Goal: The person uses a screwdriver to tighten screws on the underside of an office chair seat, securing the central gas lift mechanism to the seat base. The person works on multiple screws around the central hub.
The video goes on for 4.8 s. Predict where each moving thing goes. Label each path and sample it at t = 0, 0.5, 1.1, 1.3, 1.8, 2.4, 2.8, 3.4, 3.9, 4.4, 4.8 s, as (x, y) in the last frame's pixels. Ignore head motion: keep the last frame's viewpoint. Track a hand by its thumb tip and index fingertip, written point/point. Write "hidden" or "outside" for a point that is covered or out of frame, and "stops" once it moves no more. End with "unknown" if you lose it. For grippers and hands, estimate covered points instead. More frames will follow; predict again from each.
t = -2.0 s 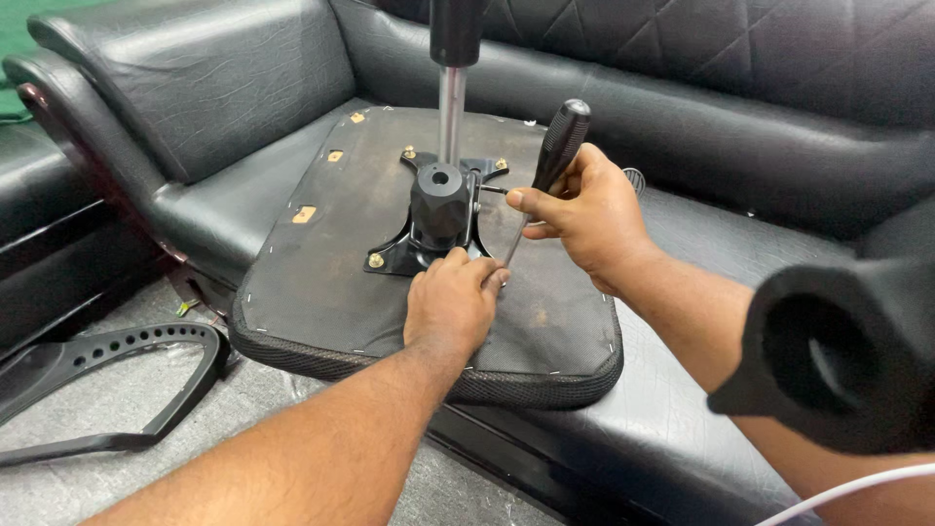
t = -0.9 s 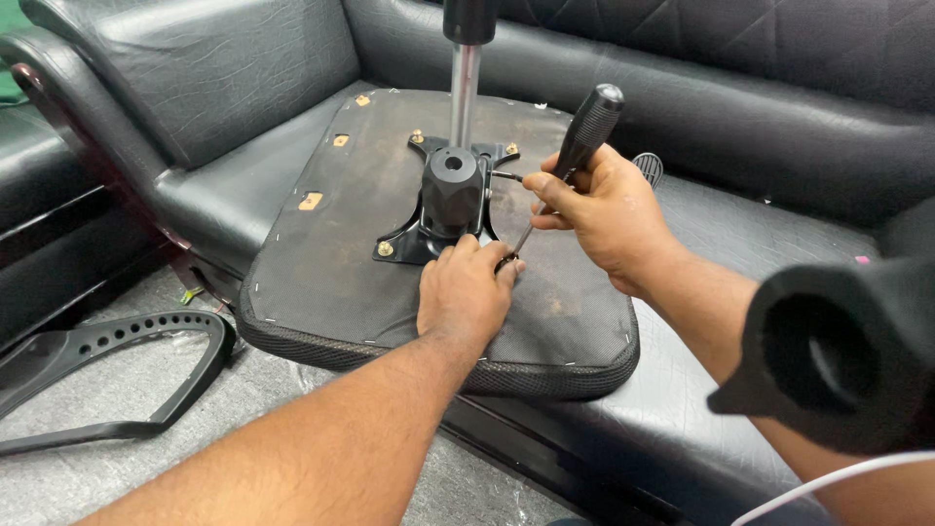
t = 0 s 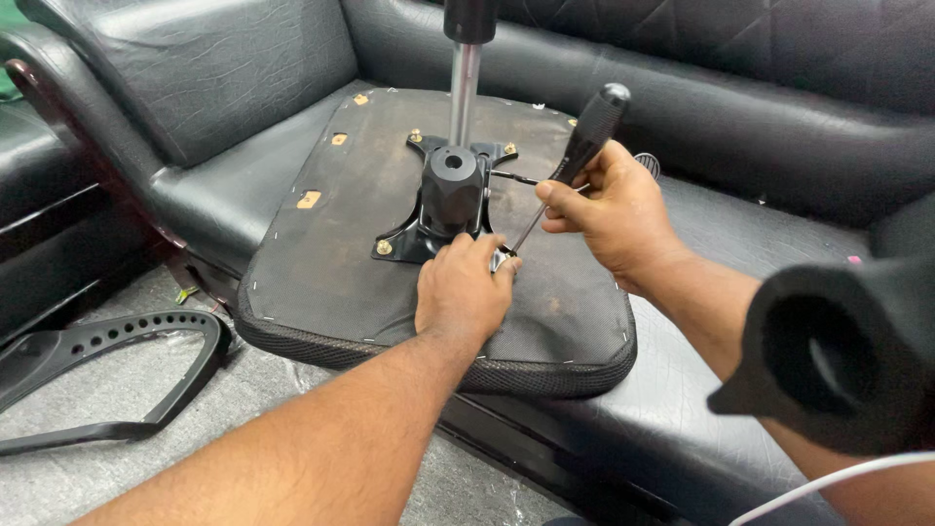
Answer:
black-handled screwdriver: (571, 161) (571, 152) (562, 151) (548, 154) (562, 156) (559, 151) (553, 150) (557, 152) (563, 155) (551, 164) (557, 155)
right hand: (541, 190)/(560, 171) (541, 179)/(559, 160) (544, 164)/(538, 145) (515, 179)/(537, 159) (536, 184)/(525, 158) (525, 183)/(526, 159) (528, 164)/(520, 143) (525, 174)/(525, 161) (523, 177)/(536, 163) (512, 195)/(535, 177) (525, 185)/(530, 167)

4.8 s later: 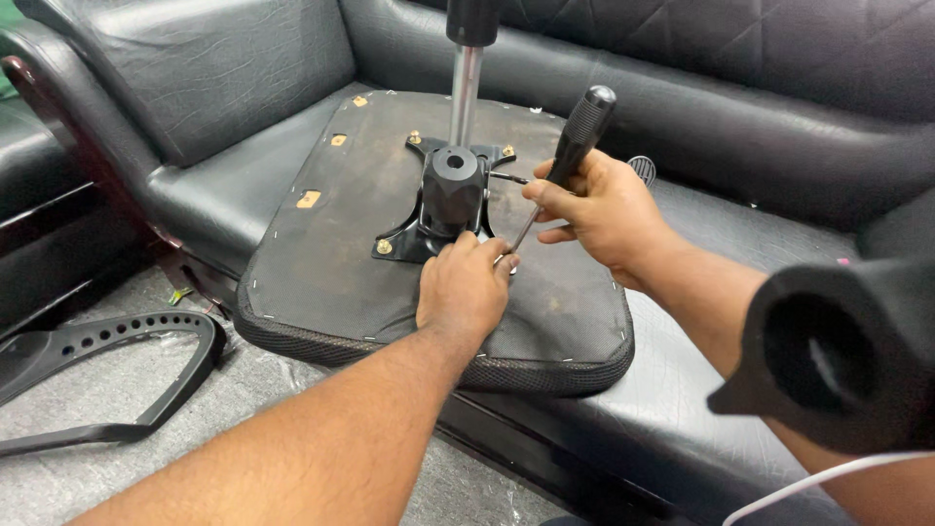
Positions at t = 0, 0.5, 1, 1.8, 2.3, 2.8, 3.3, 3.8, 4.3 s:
black-handled screwdriver: (564, 162) (612, 193) (602, 212) (626, 256) (638, 251) (632, 213) (558, 211) (514, 245) (533, 259)
left hand: (515, 260)/(505, 253) (522, 266)/(500, 265) (501, 279)/(486, 256) (581, 408)/(619, 320) (566, 431)/(636, 366) (556, 377)/(629, 321) (536, 254)/(517, 204) (522, 275)/(505, 245) (532, 268)/(515, 228)
right hand: (532, 191)/(536, 174) (573, 196)/(579, 188) (567, 219)/(564, 217) (584, 249)/(581, 242) (596, 243)/(593, 243) (584, 220)/(585, 219) (538, 232)/(532, 197) (524, 273)/(517, 214) (585, 320)/(555, 281)

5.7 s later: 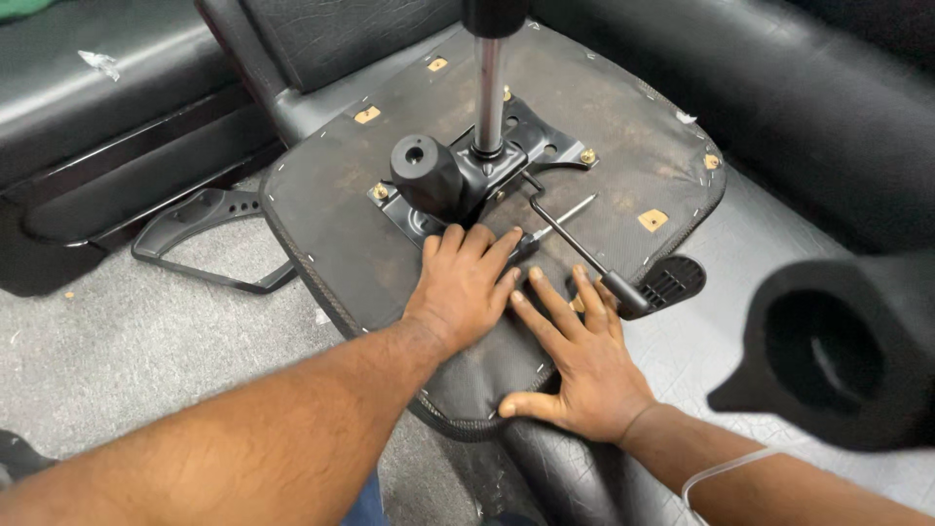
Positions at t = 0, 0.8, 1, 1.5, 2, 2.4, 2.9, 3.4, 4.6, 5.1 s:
black-handled screwdriver: (529, 243) (529, 243) (529, 243) (502, 296) (479, 341) (538, 309) (545, 321) (521, 273) (487, 271) (475, 238)
left hand: (516, 274)/(516, 229) (509, 318)/(492, 275) (491, 325)/(472, 288) (507, 337)/(502, 300) (472, 372)/(463, 348) (567, 321)/(549, 323) (489, 290)/(453, 259) (463, 268)/(435, 263) (451, 275)/(433, 256) (442, 270)/(432, 263)
right hand: (501, 415)/(515, 297) (522, 419)/(547, 320) (539, 394)/(556, 310) (550, 372)/(557, 319) (526, 361)/(530, 298) (512, 273)/(515, 305) (491, 283)/(505, 303) (525, 299)/(510, 254) (485, 288)/(505, 267) (469, 266)/(489, 241)

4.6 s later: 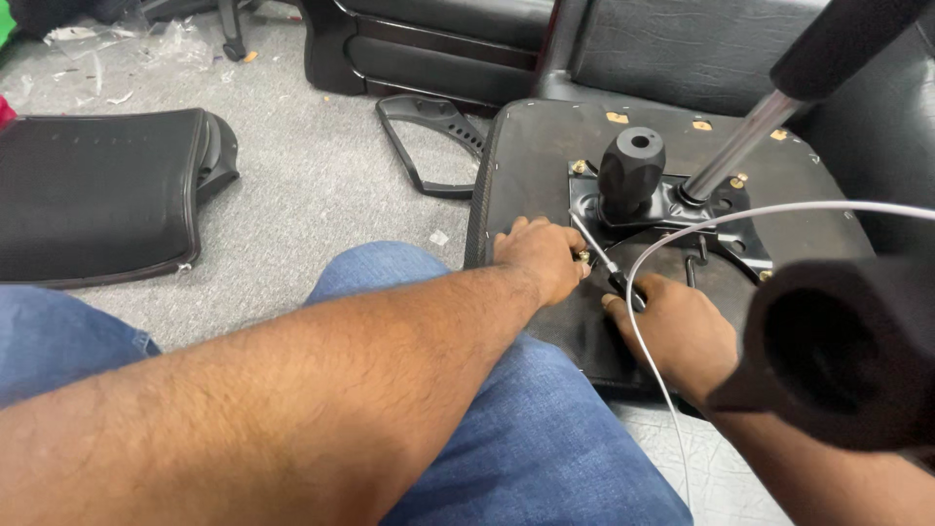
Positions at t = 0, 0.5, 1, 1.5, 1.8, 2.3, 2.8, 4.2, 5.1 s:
black-handled screwdriver: (622, 285) (637, 252) (641, 275) (662, 251) (659, 238) (631, 175) (638, 174) (631, 166) (623, 163)
right hand: (610, 297)/(634, 300) (613, 270)/(639, 269) (635, 287)/(660, 273) (682, 279)/(687, 249) (676, 258)/(679, 232) (627, 78)/(640, 114) (684, 49)/(655, 100) (728, 37)/(659, 93) (684, 39)/(648, 74)

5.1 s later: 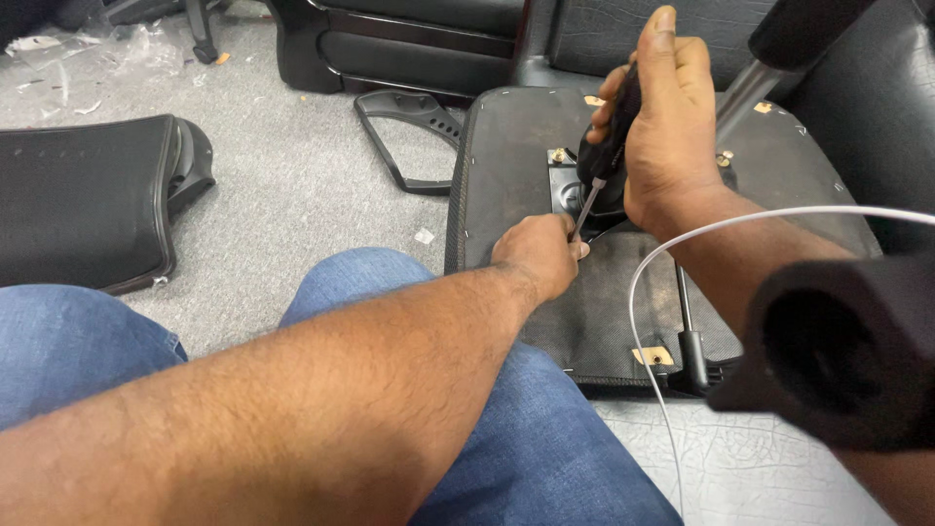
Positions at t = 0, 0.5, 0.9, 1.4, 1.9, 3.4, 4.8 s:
black-handled screwdriver: (609, 150) (593, 162) (591, 150) (604, 153) (595, 156) (616, 156) (626, 156)
right hand: (666, 18)/(631, 57) (646, 40)/(618, 65) (664, 27)/(604, 66) (686, 44)/(613, 82) (658, 58)/(598, 87) (649, 70)/(603, 119) (684, 70)/(634, 101)

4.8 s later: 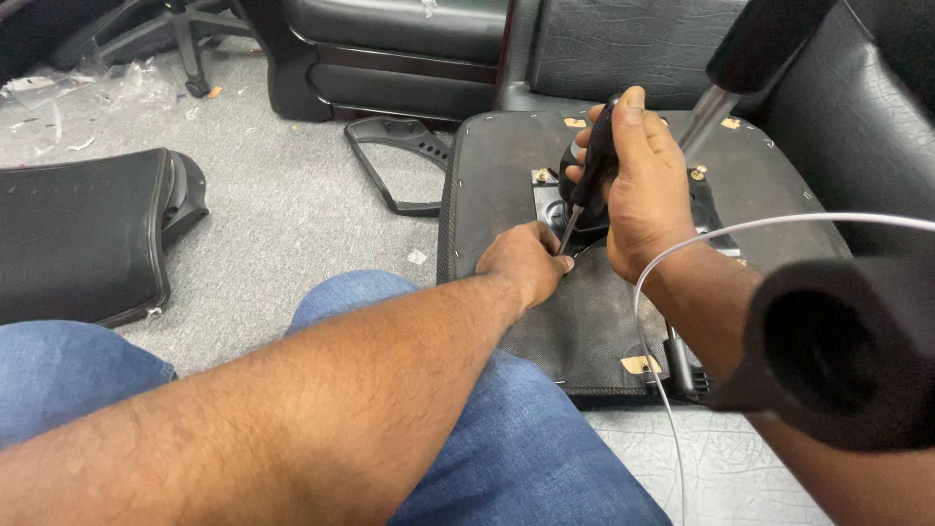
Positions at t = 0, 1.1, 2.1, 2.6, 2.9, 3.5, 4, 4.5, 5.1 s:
black-handled screwdriver: (592, 172) (579, 174) (586, 171) (577, 170) (585, 176) (581, 176) (574, 180) stops
right hand: (638, 92)/(596, 121) (609, 81)/(580, 119) (638, 76)/(594, 106) (609, 81)/(584, 102) (643, 76)/(593, 97) (633, 74)/(588, 109) (621, 75)/(587, 109) (632, 68)/(592, 101) (624, 68)/(576, 107)

